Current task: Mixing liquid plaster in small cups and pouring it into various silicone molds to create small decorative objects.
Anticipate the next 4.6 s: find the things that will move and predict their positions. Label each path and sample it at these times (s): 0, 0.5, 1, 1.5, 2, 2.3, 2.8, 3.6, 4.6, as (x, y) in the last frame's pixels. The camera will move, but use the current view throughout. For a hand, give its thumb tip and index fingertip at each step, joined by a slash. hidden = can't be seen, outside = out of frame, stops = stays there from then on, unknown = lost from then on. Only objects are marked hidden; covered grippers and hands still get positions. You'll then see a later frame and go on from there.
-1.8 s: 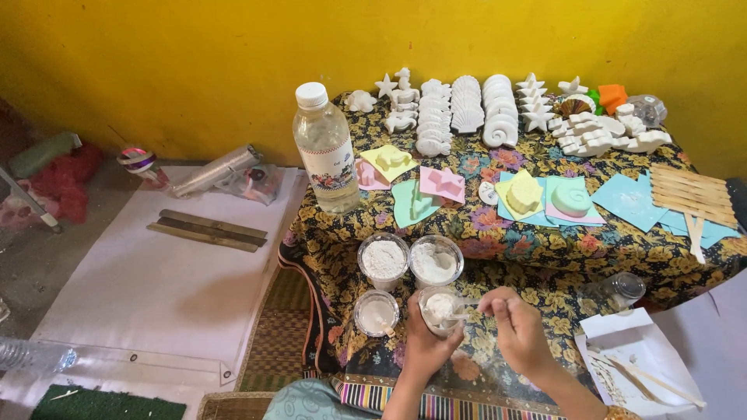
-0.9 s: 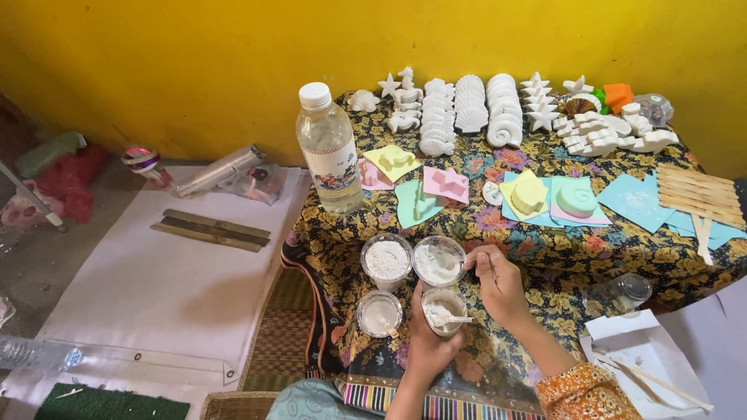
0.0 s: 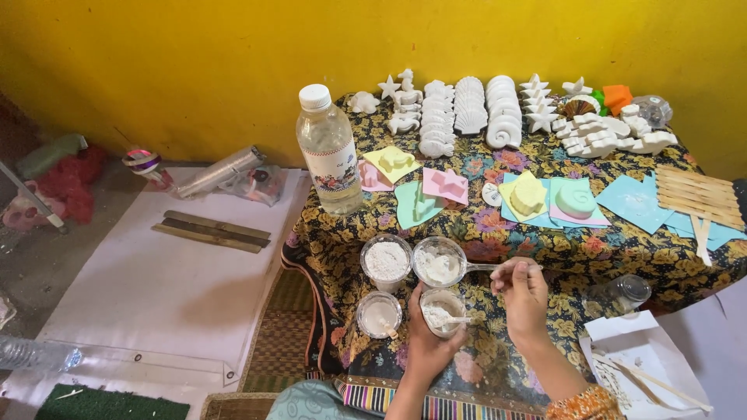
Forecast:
clear plastic water bottle: (329, 155) (329, 155) (329, 155) (329, 155) (329, 155) (329, 155) (329, 155) (322, 151) (599, 371)
white bottle cap: (314, 96) (314, 96) (314, 96) (314, 96) (314, 96) (314, 96) (314, 96) (308, 97) (650, 334)
small plastic mixing cup: (442, 314) (446, 319) (443, 319) (442, 316) (442, 316) (442, 316) (454, 320) hidden (485, 329)
long clear plastic spoon: (469, 267) (468, 318) (459, 268) (472, 269) (472, 304) (471, 304) (462, 251) (469, 250) (469, 250)
left hand: (463, 327)/(421, 285) (465, 333)/(440, 299) (462, 335)/(427, 291) (462, 328)/(429, 293) (463, 328)/(428, 293) (462, 327)/(430, 292) (473, 337)/(457, 306) (459, 332)/(435, 306) (509, 351)/(467, 324)
right hand: (521, 263)/(507, 267) (495, 332)/(480, 330) (472, 262)/(464, 264) (530, 263)/(514, 267) (518, 300)/(502, 305) (514, 297)/(499, 301) (489, 243)/(477, 241) (294, 171)/(338, 121) (563, 388)/(612, 337)

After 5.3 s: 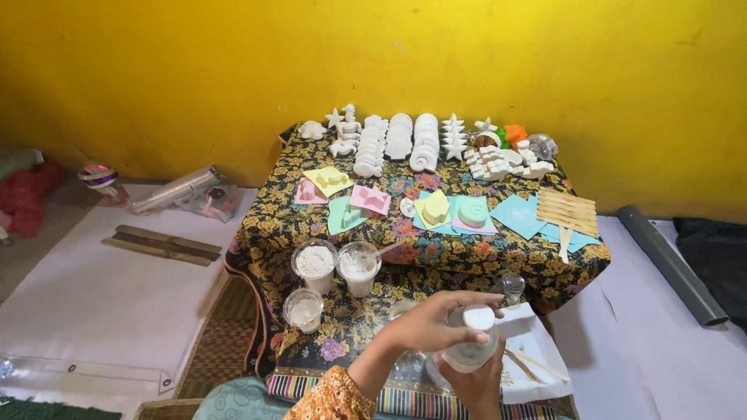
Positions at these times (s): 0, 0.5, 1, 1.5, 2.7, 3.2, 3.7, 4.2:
clear plastic water bottle: (467, 348) (466, 342) (466, 355) (455, 366) (450, 368) (449, 367) (454, 358) (429, 360)
white bottle cap: (479, 317) (462, 308) (395, 317) (351, 323) (346, 318) (350, 314) (354, 307) (401, 294)
left hand: (483, 339)/(501, 300) (475, 292)/(466, 301) (366, 330)/(377, 333) (350, 326)/(363, 324) (358, 321)/(358, 315) (357, 321)/(357, 313) (369, 317)/(363, 305) (410, 307)/(421, 293)
right hand: (439, 358)/(482, 326) (431, 365)/(477, 321) (451, 384)/(467, 321) (452, 398)/(463, 336) (454, 401)/(460, 343) (451, 403)/(459, 345) (450, 391)/(462, 333) (413, 381)/(434, 316)

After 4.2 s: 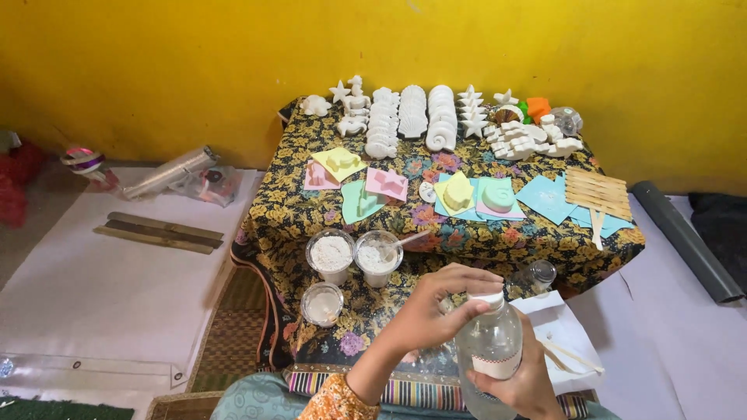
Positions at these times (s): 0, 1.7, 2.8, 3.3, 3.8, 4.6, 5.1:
clear plastic water bottle: (490, 356) (307, 147) (306, 140) stops
white bottle cap: (486, 299) (295, 92) (287, 86) stops
small white stirring spoon: hidden hidden (454, 310) (458, 315) (456, 311) (458, 309) (447, 279)
left hand: (487, 308)/(499, 292) (416, 360)/(417, 356) (461, 329)/(448, 297) (462, 330)/(446, 300) (460, 333)/(449, 300) (462, 331)/(446, 299) (459, 325)/(432, 297)
right hand: (472, 376)/(494, 308) (298, 177)/(352, 117) (462, 316)/(453, 296) (477, 332)/(461, 324) (481, 329)/(463, 314) (477, 312)/(462, 305) (446, 268)/(468, 223)

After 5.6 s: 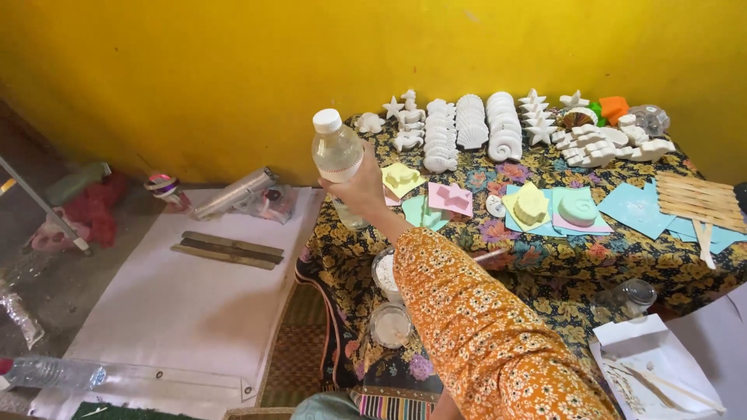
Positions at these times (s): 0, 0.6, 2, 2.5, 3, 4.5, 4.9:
clear plastic water bottle: (341, 170) (561, 295) (567, 397) (571, 400) (568, 399) (468, 332) (344, 175)
white bottle cap: (327, 120) (599, 219) (481, 331) (449, 350) (447, 348) (460, 267) (333, 112)
left hand: (492, 341)/(462, 304) (514, 357)/(479, 329) (486, 329)/(487, 314) (439, 343)/(455, 335) (439, 343)/(454, 333) (385, 275)/(380, 241) (383, 386)/(370, 371)
right hand: (314, 180)/(351, 135) (545, 337)/(567, 240) outside/(562, 344) outside/(559, 361) (567, 417)/(561, 363) (470, 367)/(451, 271) (323, 186)/(347, 129)

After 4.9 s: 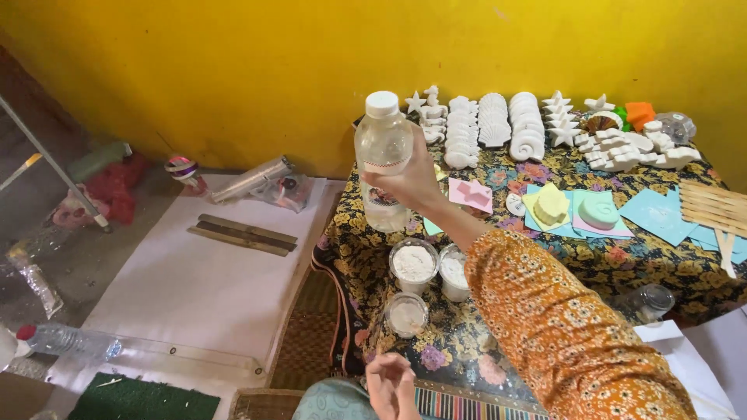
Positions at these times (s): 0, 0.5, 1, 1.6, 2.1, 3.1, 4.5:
white bottle cap: (382, 104) (369, 119) stops
small plastic mixing cup: (526, 329) (526, 329) (526, 329) (528, 336) (529, 341) (526, 323) (498, 335)
small white stirring spoon: (531, 311) (531, 311) (531, 311) (536, 329) (531, 331) hidden (490, 321)
small peach-colored stirring stick: hidden hidden hidden (422, 325) (422, 325) (422, 325) (504, 350)
left hand: (407, 377)/(395, 361) (423, 354)/(384, 324) (437, 362)/(418, 352) (534, 363)/(524, 320) (535, 362)/(520, 322) (524, 345)/(519, 309) (496, 316)/(503, 311)
right hand: (366, 176)/(393, 121) (357, 188)/(387, 130) (561, 300)/(587, 265) (552, 343)/(542, 334) (544, 341)/(532, 336) (445, 349)/(439, 311) (511, 363)/(506, 356)

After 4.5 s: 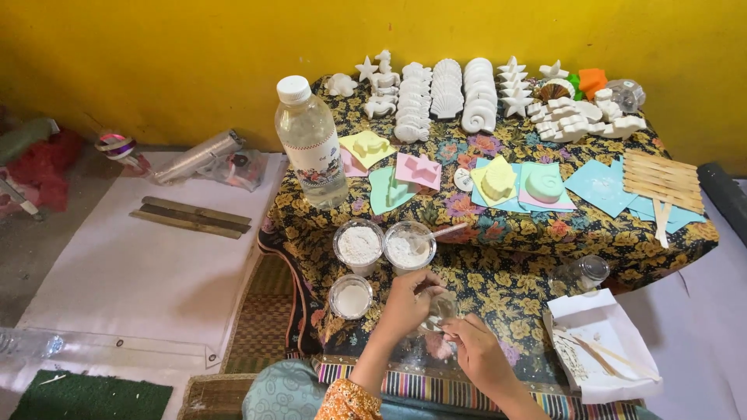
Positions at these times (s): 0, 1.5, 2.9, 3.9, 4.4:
small peach-colored stirring stick: (444, 325) (458, 320) (458, 314) (364, 284) (367, 295)
left hand: (436, 293)/(443, 288) (429, 307)/(432, 304) (428, 309)/(424, 306) (430, 325)/(431, 294) (463, 334)/(451, 304)
right hand: (451, 337)/(446, 331) (482, 324)/(474, 318) (473, 318)/(471, 309) (370, 282)/(368, 278) (446, 315)/(437, 299)

